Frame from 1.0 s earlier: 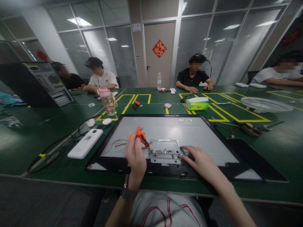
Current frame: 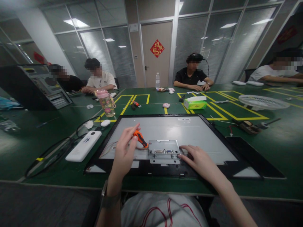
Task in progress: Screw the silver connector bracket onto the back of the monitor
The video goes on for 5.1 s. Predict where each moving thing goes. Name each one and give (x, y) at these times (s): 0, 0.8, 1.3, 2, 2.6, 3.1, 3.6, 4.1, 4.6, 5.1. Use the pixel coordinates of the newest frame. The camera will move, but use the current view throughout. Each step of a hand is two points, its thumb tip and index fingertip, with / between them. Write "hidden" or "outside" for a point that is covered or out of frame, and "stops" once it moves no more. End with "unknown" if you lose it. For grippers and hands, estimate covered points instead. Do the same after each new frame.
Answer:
orange and black screwdriver: (143, 142) (146, 139) (145, 142) (144, 141) (161, 140) (162, 140) (155, 138) (158, 138) (166, 140) (170, 139)
left hand: (136, 137)/(139, 125) (145, 140)/(145, 124) (144, 141)/(143, 129) (144, 141)/(139, 127) (163, 139)/(158, 126) (163, 140)/(158, 127) (156, 136)/(148, 123) (159, 138)/(154, 125) (167, 141)/(165, 127) (169, 137)/(174, 125)
right hand: (180, 154)/(179, 149) (180, 155)/(178, 149) (179, 154)/(179, 149) (180, 155)/(178, 149) (179, 155)/(179, 149) (179, 155)/(179, 148) (178, 156)/(175, 159) (174, 155)/(174, 159) (174, 154)/(175, 159) (174, 154)/(177, 158)

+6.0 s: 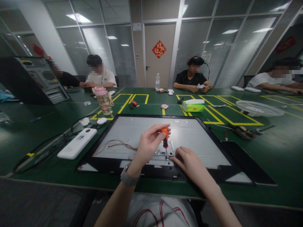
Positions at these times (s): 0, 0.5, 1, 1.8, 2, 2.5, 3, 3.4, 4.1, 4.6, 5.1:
left hand: (166, 133)/(171, 126) (163, 133)/(166, 126) (166, 135)/(167, 127) (162, 132)/(167, 128) (162, 133)/(168, 130) (160, 132)/(168, 126) (160, 132)/(168, 129) (160, 133)/(168, 129) (168, 139)/(170, 135) (164, 137)/(169, 133) (167, 137)/(169, 133)

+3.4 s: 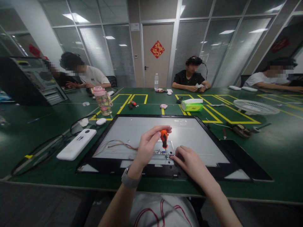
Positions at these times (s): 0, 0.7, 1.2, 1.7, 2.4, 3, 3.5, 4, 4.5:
left hand: (160, 133)/(168, 129) (168, 138)/(170, 134) (164, 136)/(169, 133) (167, 136)/(169, 132) (163, 132)/(167, 129) (161, 131)/(168, 125) (162, 135)/(167, 125) (166, 141)/(170, 128) (166, 140)/(170, 129)

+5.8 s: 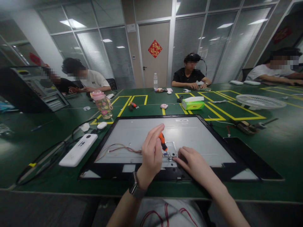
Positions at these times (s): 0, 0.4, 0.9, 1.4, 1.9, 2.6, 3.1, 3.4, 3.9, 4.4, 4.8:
left hand: (157, 140)/(165, 128) (157, 135)/(163, 128) (157, 133)/(162, 125) (162, 134)/(165, 128) (163, 135)/(164, 129) (165, 138)/(169, 129) (163, 135)/(168, 128) stops

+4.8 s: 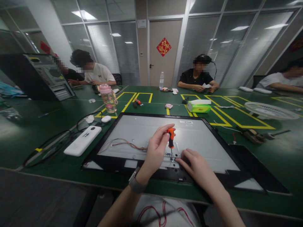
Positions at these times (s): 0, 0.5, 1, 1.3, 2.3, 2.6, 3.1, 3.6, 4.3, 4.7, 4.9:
left hand: (168, 134)/(173, 126) (171, 137)/(174, 131) (168, 135)/(174, 130) (171, 137)/(173, 134) (165, 134)/(174, 129) (172, 138)/(176, 135) (173, 138)/(177, 135) (174, 139)/(174, 136) (166, 135)/(173, 126) (165, 133)/(170, 126) (170, 136)/(171, 133)

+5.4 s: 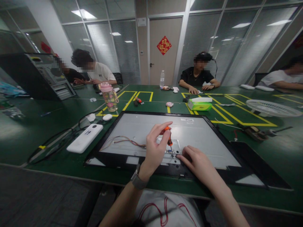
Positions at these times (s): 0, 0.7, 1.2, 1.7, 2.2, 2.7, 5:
left hand: (168, 131)/(172, 124) (163, 130)/(170, 122) (163, 129)/(169, 121) (158, 130)/(167, 121) (167, 131)/(172, 124) (170, 132)/(172, 126) (178, 129)/(178, 132)

